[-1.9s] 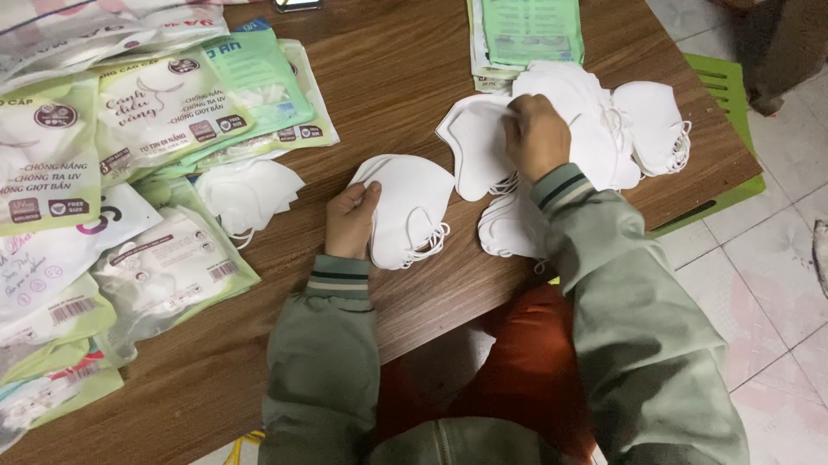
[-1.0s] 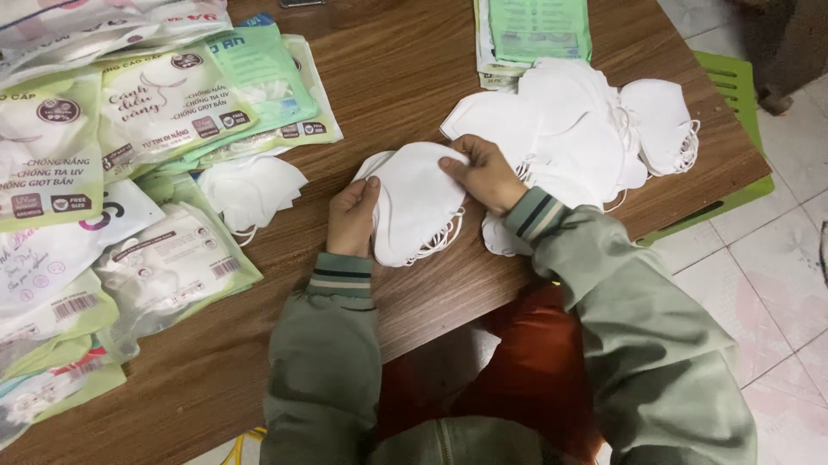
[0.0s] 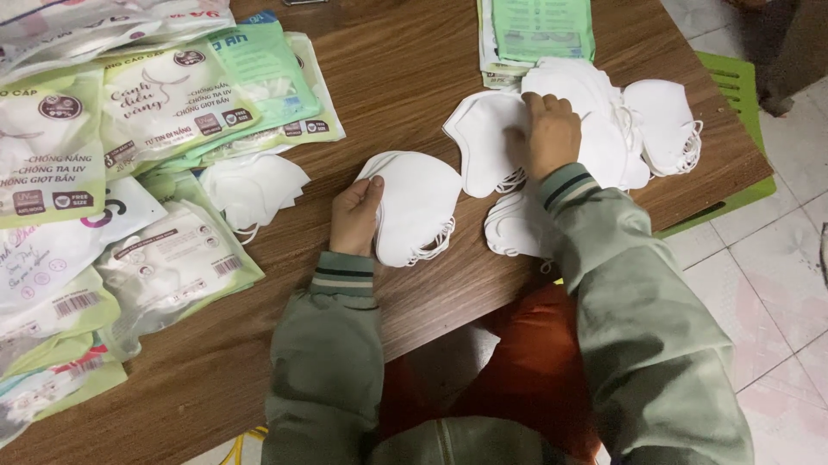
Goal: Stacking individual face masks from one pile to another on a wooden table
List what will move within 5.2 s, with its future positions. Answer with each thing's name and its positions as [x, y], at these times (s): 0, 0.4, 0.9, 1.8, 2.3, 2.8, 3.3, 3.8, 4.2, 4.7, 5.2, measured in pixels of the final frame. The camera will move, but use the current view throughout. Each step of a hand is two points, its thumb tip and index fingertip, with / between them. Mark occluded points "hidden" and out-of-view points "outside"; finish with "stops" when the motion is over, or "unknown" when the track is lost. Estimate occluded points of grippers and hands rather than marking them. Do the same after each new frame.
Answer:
white face mask: [489, 139] [477, 140] [419, 199] [420, 206] [420, 207] [420, 205] hidden hidden hidden hidden hidden
white face mask: hidden hidden [486, 134] [486, 134] [486, 134] [486, 139] [441, 162] [417, 197] [415, 193] [415, 199] [415, 200]
white face mask: hidden hidden hidden hidden hidden hidden hidden [482, 134] [482, 134] [482, 134] [495, 114]
left hand: [381, 174]/[390, 184] [378, 176]/[386, 188] [379, 176]/[388, 186] [388, 176]/[393, 186] [387, 177]/[388, 187] [385, 176]/[388, 185] [376, 174]/[377, 179] [384, 176]/[383, 181] [372, 174]/[377, 159] [383, 187]/[388, 167] [382, 189]/[386, 169]
right hand: [518, 132]/[526, 96] [503, 109]/[507, 103] [435, 165]/[439, 166] [505, 142]/[525, 90] [510, 133]/[522, 108] [505, 133]/[514, 115] [457, 161]/[460, 146] [426, 183]/[438, 173] [491, 135]/[519, 82] [505, 139]/[519, 100] [527, 90]/[539, 79]

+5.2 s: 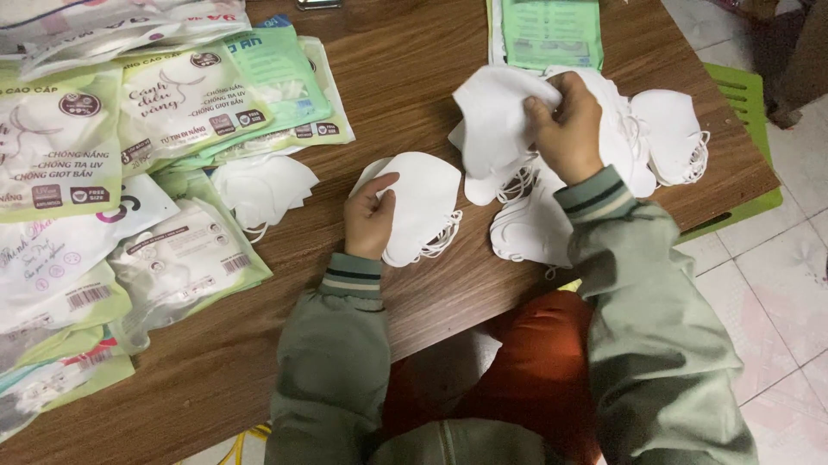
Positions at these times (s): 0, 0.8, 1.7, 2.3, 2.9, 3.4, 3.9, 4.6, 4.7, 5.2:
stack of white face masks: [414, 208] [417, 214] [418, 210] [415, 211] [421, 211] [414, 202] [413, 216] [321, 196] [302, 190] [325, 191]
white face mask: [502, 123] [426, 216] [426, 212] hidden hidden hidden hidden hidden hidden hidden
white face mask: hidden [489, 147] [512, 121] [425, 206] [428, 209] [418, 197] hidden hidden hidden hidden
white face mask: hidden hidden hidden [489, 143] [489, 143] [489, 143] [464, 148] [417, 208] [416, 210] [468, 170]
left hand: [388, 194]/[392, 174] [392, 181]/[397, 183] [394, 181]/[396, 183] [392, 174]/[396, 179] [395, 181]/[394, 177] [372, 173]/[376, 163] [385, 174]/[388, 168] [319, 168]/[336, 145] [288, 189]/[325, 149] [292, 192]/[336, 148]
right hand: [534, 100]/[546, 89] [508, 144]/[519, 102] [535, 99]/[546, 97] [435, 182]/[443, 178] [500, 147]/[515, 99] [512, 134]/[516, 100] [492, 127]/[491, 120] [409, 192]/[434, 152] [400, 209]/[428, 152] [475, 168]/[490, 126]

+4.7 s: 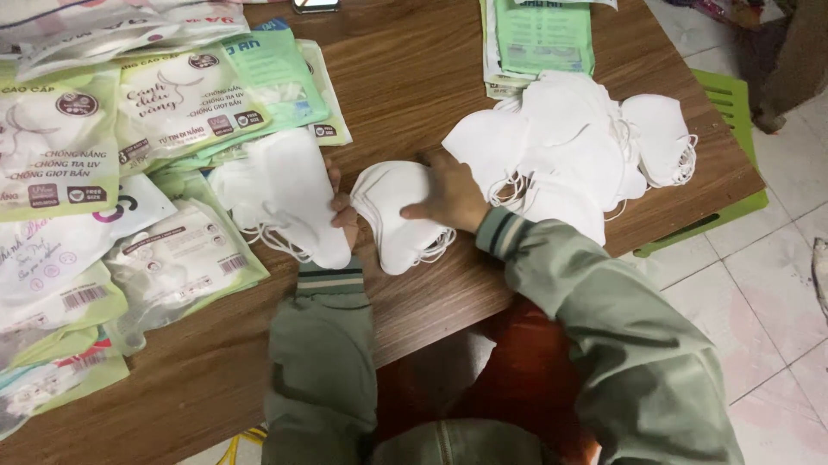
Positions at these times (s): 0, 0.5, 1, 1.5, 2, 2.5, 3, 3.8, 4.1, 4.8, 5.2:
stack of white face masks: [298, 194] [320, 195] [410, 209] [405, 208] [410, 211] [410, 213] [406, 213] [414, 212] [411, 210] [411, 209] [394, 212]
white face mask: hidden hidden hidden hidden hidden hidden hidden [495, 153] [495, 153] [498, 158] [448, 189]
white face mask: hidden hidden hidden hidden hidden [497, 157] [476, 157] [418, 211] [415, 209] [415, 208] hidden
white face mask: [411, 213] [462, 174] [502, 154] [472, 153] [413, 210] [415, 213] [408, 213] hidden hidden hidden hidden
left hand: [284, 193]/[320, 152] [287, 195]/[331, 152] [379, 189]/[372, 156] [381, 182]/[388, 173] [382, 174]/[388, 180] [384, 175]/[389, 179] [379, 183]/[390, 180] [395, 189]/[395, 179] [388, 191]/[370, 155] [389, 193]/[393, 176] [378, 174]/[384, 172]
right hand: [395, 213]/[423, 157] [469, 172]/[483, 131] [521, 157]/[538, 112] [496, 132]/[502, 119] [456, 158]/[461, 132] [505, 155]/[525, 117] [488, 130]/[490, 124] [504, 153]/[519, 112] [505, 152]/[528, 115] [526, 130]/[529, 119] [464, 155]/[464, 143]

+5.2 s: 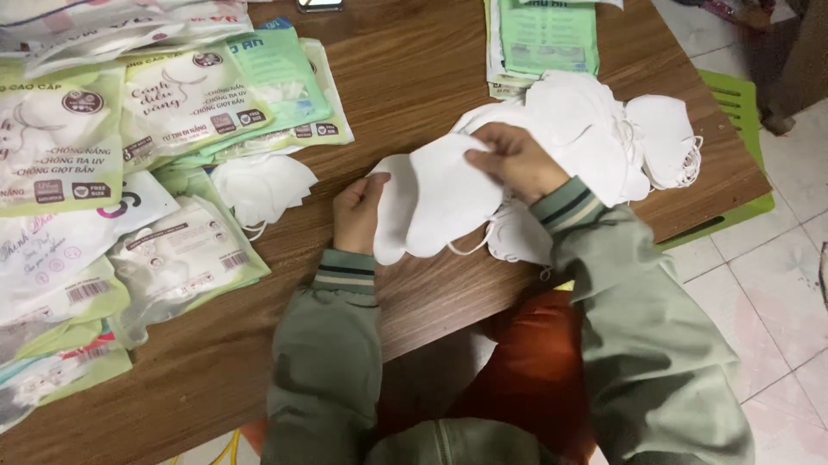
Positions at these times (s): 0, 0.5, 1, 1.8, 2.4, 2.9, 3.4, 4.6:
stack of white face masks: [396, 213] [417, 216] [417, 214] [412, 215] [415, 208] [416, 206] [412, 202] [420, 204]
white face mask: hidden hidden hidden hidden [497, 140] [497, 140] [497, 150] [426, 200]
white face mask: hidden [481, 154] [498, 156] [486, 183] [420, 206] [420, 207] [415, 203] hidden
white face mask: [450, 191] [421, 215] [420, 214] [412, 215] hidden hidden hidden hidden
left hand: [381, 175]/[386, 173] [398, 177]/[400, 185] [386, 177]/[397, 186] [382, 186]/[388, 188] [385, 171]/[399, 179] [384, 166]/[396, 176] [391, 182]/[369, 154] [388, 174]/[396, 177]
right hand: [466, 157]/[466, 146] [484, 145]/[482, 122] [511, 162]/[527, 127] [490, 148]/[487, 140] [425, 174]/[428, 171] [507, 156]/[525, 115] [521, 145]/[528, 114] [468, 145]/[476, 124]

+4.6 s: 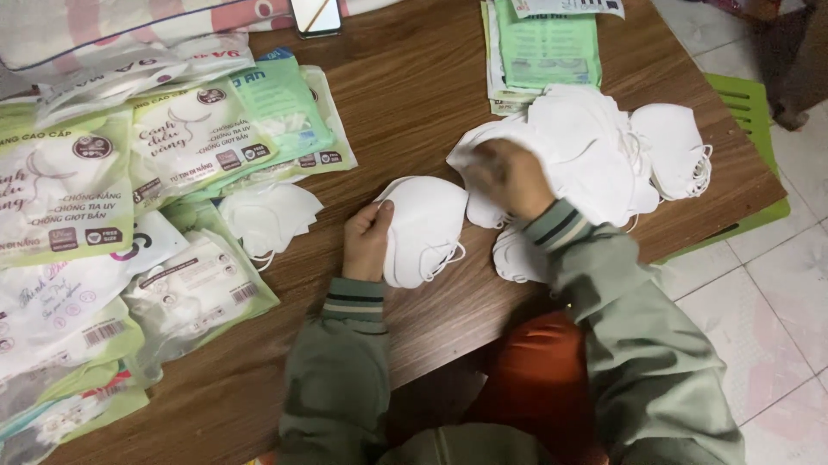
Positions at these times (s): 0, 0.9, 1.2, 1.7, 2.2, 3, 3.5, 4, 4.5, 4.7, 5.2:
white face mask: hidden [503, 171] [508, 167] [437, 217] [427, 228] [428, 229] [427, 229] hidden hidden hidden hidden
white face mask: hidden hidden hidden [490, 162] [490, 162] [490, 162] [509, 145] [438, 217] [427, 232] stops
right hand: [467, 169]/[475, 147] [508, 163]/[518, 139] [529, 152]/[543, 132] [437, 200]/[446, 190] [469, 179]/[474, 162] [516, 176]/[524, 138] [529, 121]/[538, 111] [448, 185]/[453, 180] [440, 202]/[445, 197] [452, 199]/[457, 190] [505, 169]/[517, 127]

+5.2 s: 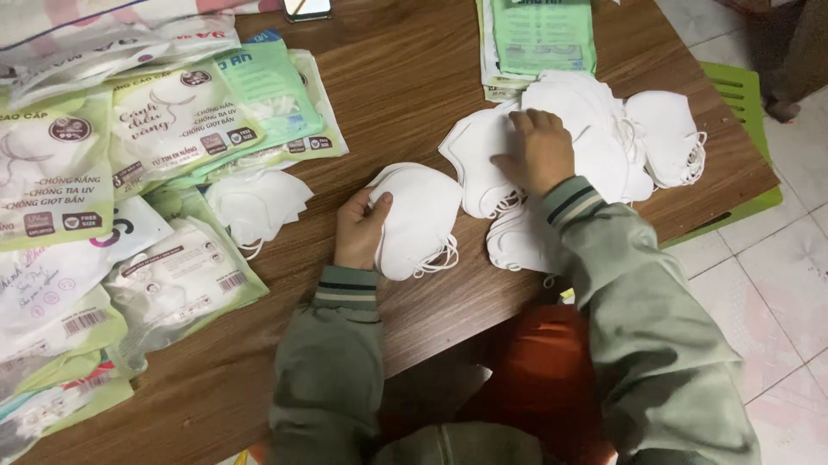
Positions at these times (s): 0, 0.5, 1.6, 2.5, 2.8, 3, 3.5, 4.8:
white face mask: [484, 160] [484, 160] [425, 222] [426, 222] [422, 219] [414, 223] hidden hidden
white face mask: hidden hidden [482, 157] [482, 157] [501, 140] [472, 160] [419, 216] [404, 222]
white face mask: hidden hidden hidden hidden hidden hidden [486, 140] [459, 170]
left hand: [385, 190]/[386, 184] [397, 205]/[399, 192] [385, 188]/[388, 188] stops
right hand: [500, 158]/[512, 116] [502, 159]/[510, 123] [500, 154]/[508, 119] [512, 147]/[519, 110] [535, 109]/[540, 104] [492, 136]/[495, 127] [439, 184]/[443, 182] [494, 132]/[494, 131]

